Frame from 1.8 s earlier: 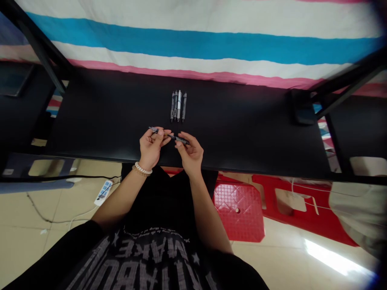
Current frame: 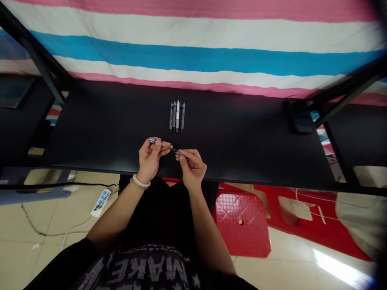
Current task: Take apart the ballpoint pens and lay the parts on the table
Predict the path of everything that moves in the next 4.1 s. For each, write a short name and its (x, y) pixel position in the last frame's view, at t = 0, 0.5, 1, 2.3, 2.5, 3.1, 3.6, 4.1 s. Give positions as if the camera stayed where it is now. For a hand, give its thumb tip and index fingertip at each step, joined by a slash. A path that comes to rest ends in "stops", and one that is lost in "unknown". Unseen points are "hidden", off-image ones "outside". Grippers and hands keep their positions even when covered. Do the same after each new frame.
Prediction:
clear grey ballpoint pen: (168, 147) (167, 148) (167, 148) (163, 148) (152, 152) (151, 158) (153, 153) (127, 133)
left hand: (161, 140)/(161, 141) (161, 141)/(160, 141) (160, 140)/(160, 141) (153, 138)/(155, 139) (133, 135)/(144, 147) (134, 140)/(138, 154) (142, 139)/(146, 146) (134, 132)/(133, 125)
right hand: (180, 154)/(178, 151) (177, 153)/(177, 149) (175, 154)/(175, 153) (172, 156)/(172, 159) (187, 152)/(183, 153) (193, 152)/(183, 155) (183, 151)/(180, 155) (177, 142)/(178, 139)

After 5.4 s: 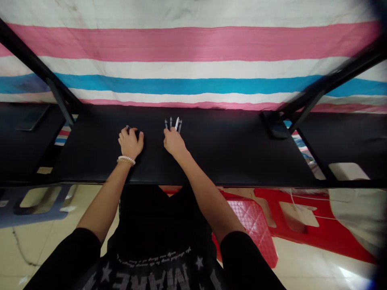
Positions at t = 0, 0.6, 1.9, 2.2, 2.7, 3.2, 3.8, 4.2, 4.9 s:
clear grey ballpoint pen: (129, 133) (146, 129) (138, 126) stops
clear grey ballpoint pen: (167, 128) (168, 130) (163, 137) (164, 139) (162, 138) (163, 137) (163, 138) (160, 134) (163, 139)
left hand: (143, 134)/(139, 131) (152, 129)/(150, 130) (162, 133)/(162, 134) (162, 132)/(161, 134) (158, 129)/(157, 132) (158, 129)/(157, 132) (160, 131)/(157, 132) (154, 126)/(152, 129) (162, 133)/(159, 134)
right hand: (167, 137)/(163, 134) (168, 137)/(165, 137) (173, 147)/(168, 142) (172, 147)/(171, 141) (170, 146)/(171, 142) (171, 145)/(171, 143) (172, 145)/(171, 143) (174, 145)/(174, 143) (173, 144)/(170, 146)

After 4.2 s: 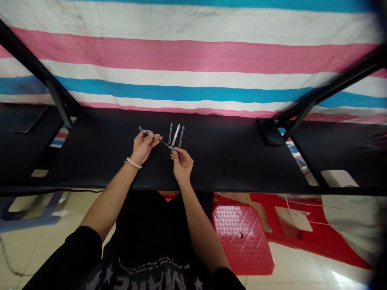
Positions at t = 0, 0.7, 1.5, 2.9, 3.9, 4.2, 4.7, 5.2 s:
clear grey ballpoint pen: (160, 140) (163, 145) (163, 145) (144, 147) (144, 148) (138, 138) (131, 132) (133, 131)
left hand: (154, 132)/(152, 134) (162, 139)/(159, 139) (161, 138)/(158, 138) (130, 128)/(133, 143) (130, 129)/(134, 142) (122, 125)/(129, 132) (138, 130)/(127, 123) unknown
right hand: (174, 150)/(173, 148) (172, 150)/(170, 152) (171, 150)/(167, 152) (175, 149)/(168, 155) (174, 150)/(167, 157) (170, 152)/(167, 157) (169, 153)/(172, 146) (166, 143)/(169, 134)

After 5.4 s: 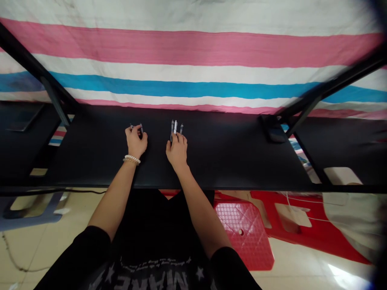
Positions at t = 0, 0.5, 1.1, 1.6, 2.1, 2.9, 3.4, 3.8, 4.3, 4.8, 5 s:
clear grey ballpoint pen: (181, 130) (181, 130) (181, 130) (185, 133) (188, 138) (159, 146) (163, 146) stops
left hand: (144, 133)/(142, 126) (159, 137)/(156, 129) (147, 136)/(149, 128) (146, 134)/(146, 129) (147, 134)/(148, 130) (159, 136)/(159, 136) (162, 138)/(159, 140) (162, 138)/(160, 139) stops
right hand: (170, 141)/(172, 133) (171, 142)/(171, 135) (171, 143)/(172, 136) (176, 140)/(174, 138) (181, 146)/(179, 145) (167, 154)/(164, 150) (171, 153)/(165, 151) (171, 152)/(169, 149) stops

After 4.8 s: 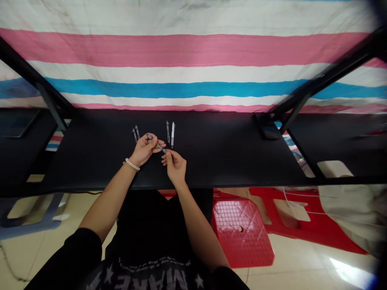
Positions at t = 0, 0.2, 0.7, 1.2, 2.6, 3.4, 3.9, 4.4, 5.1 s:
left hand: (158, 138)/(155, 139) (157, 136)/(154, 139) (158, 135)/(155, 138) (157, 136)/(155, 139) (158, 137)/(154, 139) (158, 137)/(154, 139) (159, 137)/(155, 139) (157, 135)/(154, 139) (152, 130)/(149, 135)
right hand: (167, 152)/(166, 148) (168, 153)/(166, 150) (167, 152)/(167, 150) (165, 153)/(168, 150) (165, 152)/(164, 155) stops

